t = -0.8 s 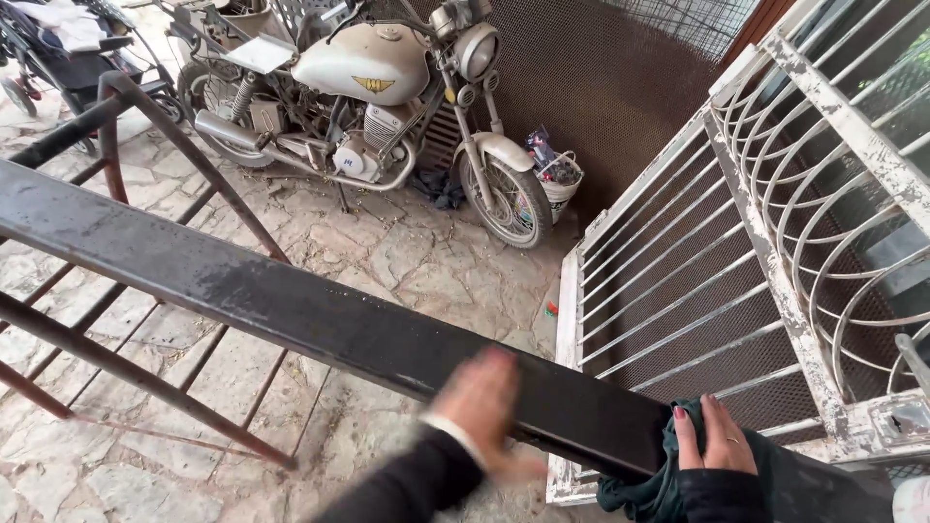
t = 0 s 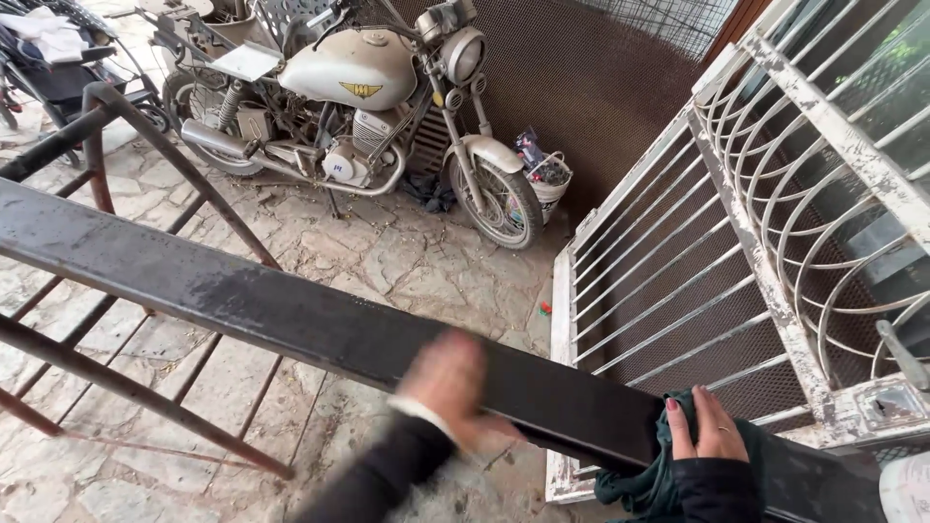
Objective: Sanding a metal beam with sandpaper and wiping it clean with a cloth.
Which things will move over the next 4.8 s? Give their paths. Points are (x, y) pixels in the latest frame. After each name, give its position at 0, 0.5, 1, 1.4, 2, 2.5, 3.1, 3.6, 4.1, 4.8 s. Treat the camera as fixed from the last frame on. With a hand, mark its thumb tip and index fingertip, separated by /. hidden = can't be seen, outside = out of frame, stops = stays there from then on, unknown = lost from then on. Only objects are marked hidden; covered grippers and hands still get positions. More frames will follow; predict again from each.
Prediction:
dark sandpaper sheet: (440, 372) (355, 309) (430, 331) (457, 351) (398, 350) (281, 305) (439, 381) (350, 316) (403, 321) (379, 315)
left hand: (511, 427)/(469, 332) (455, 352)/(394, 289) (507, 392)/(457, 325) (537, 422)/(481, 334) (471, 374)/(431, 307) (395, 326)/(330, 291) (512, 430)/(465, 349) (442, 364)/(391, 304) (487, 391)/(427, 309) (472, 394)/(422, 303)

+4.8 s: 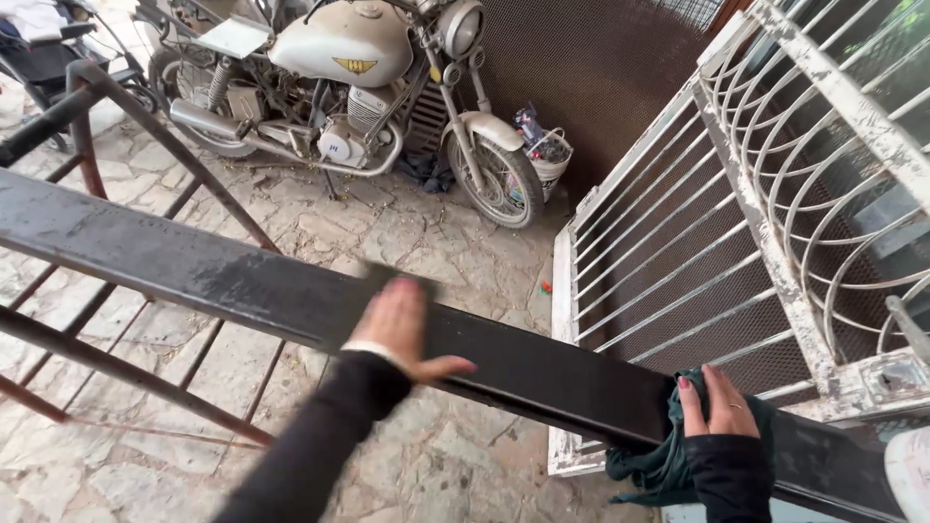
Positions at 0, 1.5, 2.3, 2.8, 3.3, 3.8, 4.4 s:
dark sandpaper sheet: (389, 305) (353, 319) (304, 319) (237, 297) (263, 307) (279, 299) (405, 343)
left hand: (486, 384)/(432, 292) (470, 345)/(402, 294) (427, 311)/(328, 288) (353, 281)/(275, 273) (386, 288)/(296, 269) (395, 313)/(334, 283) (457, 440)/(445, 334)

